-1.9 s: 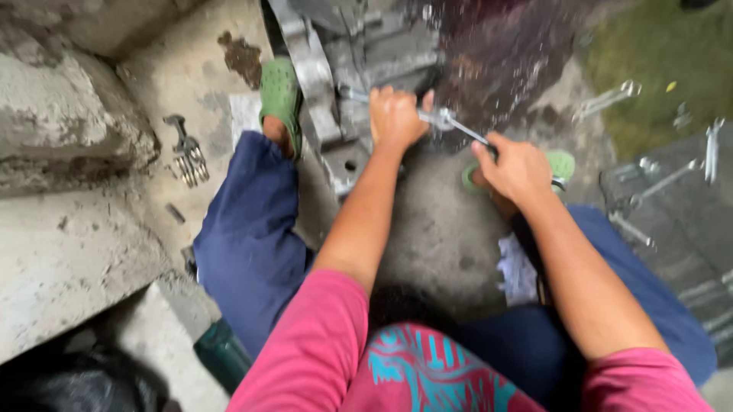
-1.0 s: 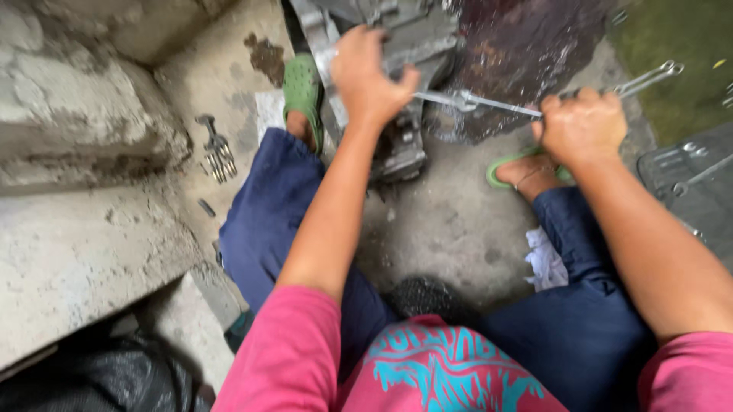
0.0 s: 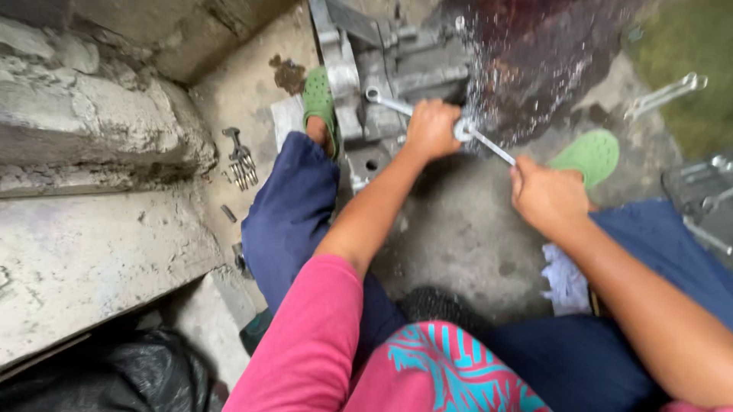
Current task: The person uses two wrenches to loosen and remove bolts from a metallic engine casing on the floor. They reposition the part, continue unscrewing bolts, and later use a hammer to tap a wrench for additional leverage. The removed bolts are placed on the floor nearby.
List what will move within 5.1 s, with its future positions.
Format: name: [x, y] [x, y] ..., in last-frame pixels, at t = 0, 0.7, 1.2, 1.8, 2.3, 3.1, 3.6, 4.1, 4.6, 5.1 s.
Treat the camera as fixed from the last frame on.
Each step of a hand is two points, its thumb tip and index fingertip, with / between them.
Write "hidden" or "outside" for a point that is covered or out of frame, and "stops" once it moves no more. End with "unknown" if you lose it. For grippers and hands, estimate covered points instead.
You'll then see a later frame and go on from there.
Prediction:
large silver combination wrench: [420, 113] [434, 103] [439, 94] [439, 92] [435, 77] [440, 86] [442, 85] [444, 86] [436, 99] [440, 104]
large silver combination wrench: [515, 164] [551, 114] [557, 96] [569, 85] [570, 84] [567, 79] [572, 80] [581, 82] [553, 56] [573, 152]
left hand: [462, 131]/[456, 123] [469, 95]/[450, 109] [466, 80]/[452, 97] [457, 104]/[448, 91] [409, 134]/[380, 103] [478, 95]/[466, 98] [514, 87]/[489, 77] [524, 83]/[495, 79] [508, 96]/[481, 83] [517, 127]/[497, 113]
right hand: [512, 172]/[522, 173] [544, 119]/[569, 125] [555, 99]/[583, 106] [556, 100]/[600, 93] [568, 91]/[593, 87] [565, 75]/[596, 75] [575, 70]/[607, 76] [582, 68]/[607, 74] [554, 69]/[558, 57] [572, 160]/[586, 155]

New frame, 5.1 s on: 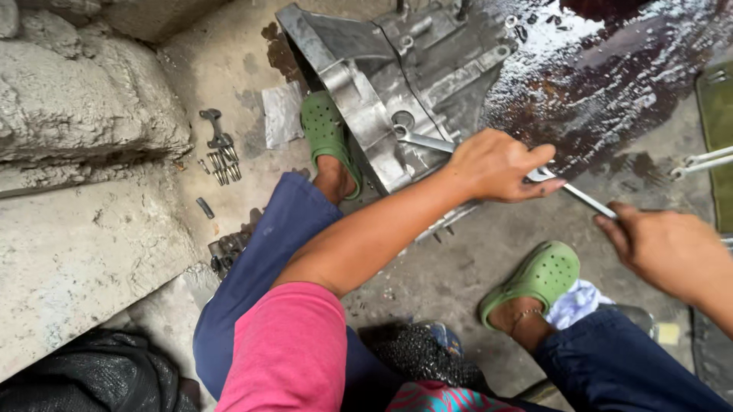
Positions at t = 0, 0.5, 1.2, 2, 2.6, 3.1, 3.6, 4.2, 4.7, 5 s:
silver metal gearbox casing: [403, 101] [403, 101] [403, 101] [409, 102] [405, 122] [405, 122] [405, 122] [406, 115] [391, 106] [331, 61]
large silver combination wrench: [472, 152] [453, 172] [424, 186] [427, 234] [427, 234] [405, 239] [362, 277] [239, 89] [211, 41] outside
large silver combination wrench: [609, 213] [526, 271] [442, 292] [468, 281] [443, 253] [447, 256] [478, 251] [483, 170] [462, 152] [412, 103]
left hand: [558, 188]/[535, 160] [513, 229]/[495, 200] [491, 201]/[454, 198] [379, 49]/[303, 55] [385, 147]/[319, 131] [419, 156]/[389, 147] [421, 74]/[411, 115] [354, 63]/[328, 83] [338, 64]/[314, 93] [253, 15]/[237, 53]
right hand: [607, 225]/[623, 219] [522, 293]/[522, 286] [424, 311]/[427, 307] [452, 295]/[455, 296] [433, 255]/[435, 265] [434, 260]/[443, 270] [472, 262]/[493, 265] [476, 138]/[460, 161] [458, 138]/[459, 144] [403, 88]/[402, 86]

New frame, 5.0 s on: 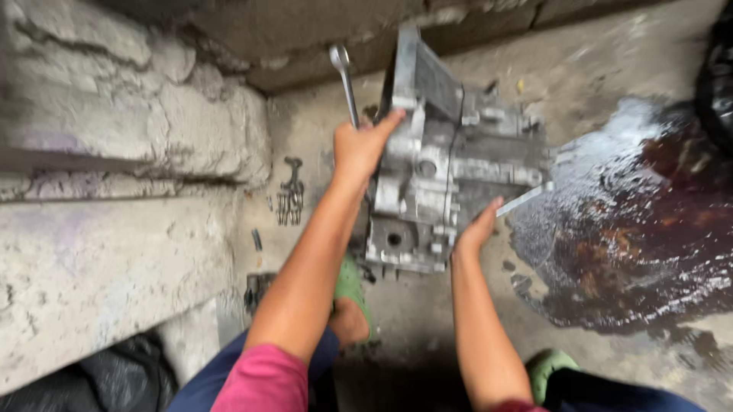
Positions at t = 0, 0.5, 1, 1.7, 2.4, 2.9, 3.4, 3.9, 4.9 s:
silver metal gearbox casing: [447, 160] [415, 132] [410, 129] [403, 135] [400, 136] [404, 124] stops
large silver combination wrench: [350, 105] [302, 96] [315, 102] [331, 122] [316, 125] [300, 172] [423, 190] [435, 196] [418, 189]
large silver combination wrench: [504, 208] [488, 144] [488, 106] [483, 101] [479, 100] [554, 143] [566, 233] [510, 176] [522, 184]
left hand: [400, 114]/[374, 139] [356, 90]/[338, 118] [345, 82]/[337, 114] [336, 105]/[333, 134] [332, 102]/[327, 139] [368, 104]/[355, 124] [471, 154]/[485, 140] [472, 156]/[466, 153] [443, 139]/[438, 134]
right hand: [503, 197]/[496, 187] [479, 128]/[472, 141] [474, 95]/[464, 120] [468, 93]/[461, 119] [469, 85]/[464, 123] [541, 138]/[549, 149] [564, 232]/[559, 262] [490, 179]/[487, 197] [483, 190]/[511, 206]

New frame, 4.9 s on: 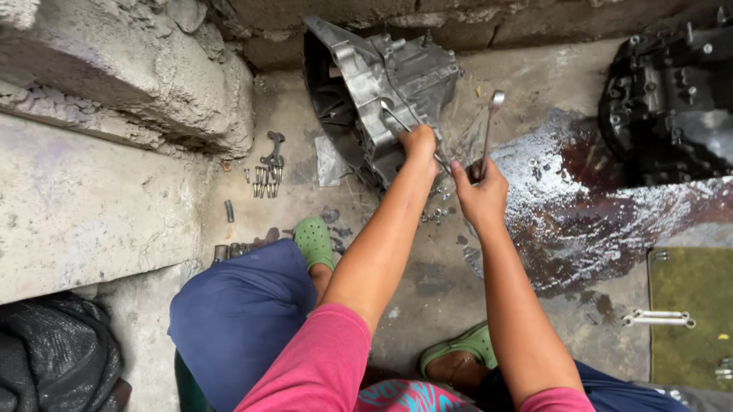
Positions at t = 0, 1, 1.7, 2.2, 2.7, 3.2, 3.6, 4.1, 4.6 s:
large silver combination wrench: [418, 136] [424, 135] [415, 138] [431, 157] [443, 172] [440, 171] [442, 167] [441, 163] [436, 169]
large silver combination wrench: [484, 160] [475, 138] [455, 149] [483, 160] [497, 185] [498, 180] [502, 175] [502, 176] [494, 186]
left hand: [424, 120]/[418, 119] [437, 142]/[419, 124] [432, 149]/[418, 132] [456, 163]/[440, 152] [466, 185]/[454, 171] [457, 185]/[453, 170] [461, 180]/[455, 171] [460, 180]/[454, 171] [452, 190]/[448, 181]
right hand: [454, 164]/[475, 179] [445, 144]/[456, 154] [429, 148]/[434, 156] [457, 162]/[464, 170] [470, 182]/[484, 196] [473, 176]/[484, 187] [477, 172]/[488, 186] [474, 173]/[485, 186] [467, 182]/[478, 194]

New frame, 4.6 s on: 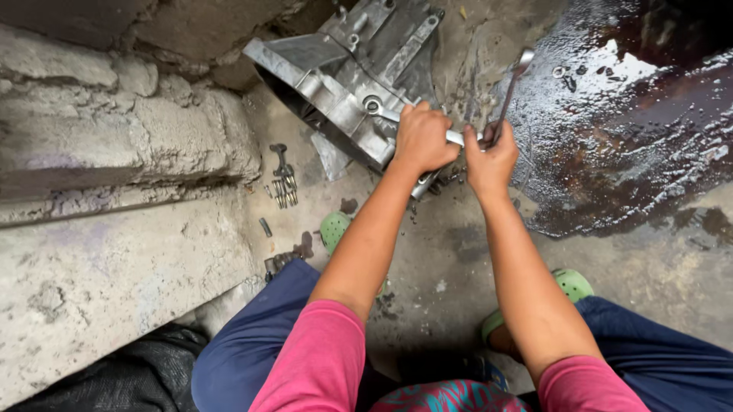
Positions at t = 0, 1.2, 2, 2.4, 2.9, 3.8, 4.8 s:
large silver combination wrench: [426, 127] [426, 125] [399, 85] [414, 102] [407, 98] [389, 106] [384, 96]
large silver combination wrench: [502, 120] [499, 117] [453, 31] [465, 71] [454, 53] [442, 102] [431, 76]
left hand: [451, 144]/[445, 134] [459, 134]/[446, 133] [430, 88]/[418, 85] [441, 120]/[431, 108] [438, 106]/[423, 98] [323, 51]/[314, 39] [344, 69]/[339, 62]
right hand: [467, 127]/[485, 137] [463, 117]/[479, 128] [420, 46]/[447, 60] [434, 76]/[459, 99] [416, 78]/[450, 87] [415, 121]/[441, 127] [410, 100]/[435, 98]

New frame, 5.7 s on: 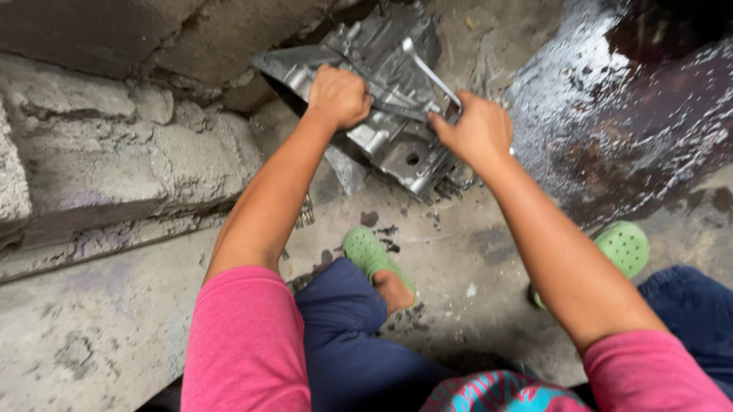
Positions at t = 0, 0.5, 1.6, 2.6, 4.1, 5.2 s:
large silver combination wrench: [401, 112] [403, 106] [427, 101] [427, 97] [412, 77] [399, 116]
large silver combination wrench: [456, 100] [461, 86] [573, 123] [561, 119] [551, 47] [492, 169]
left hand: [365, 98]/[355, 102] [384, 112]/[367, 95] [443, 111]/[438, 79] [446, 107]/[439, 81] [436, 62]/[406, 47] [435, 120]/[405, 107]
right hand: [432, 116]/[457, 113] [439, 101]/[461, 103] [555, 122]/[571, 119] [564, 125]/[587, 114] [522, 62]/[565, 50] [505, 184]/[513, 179]

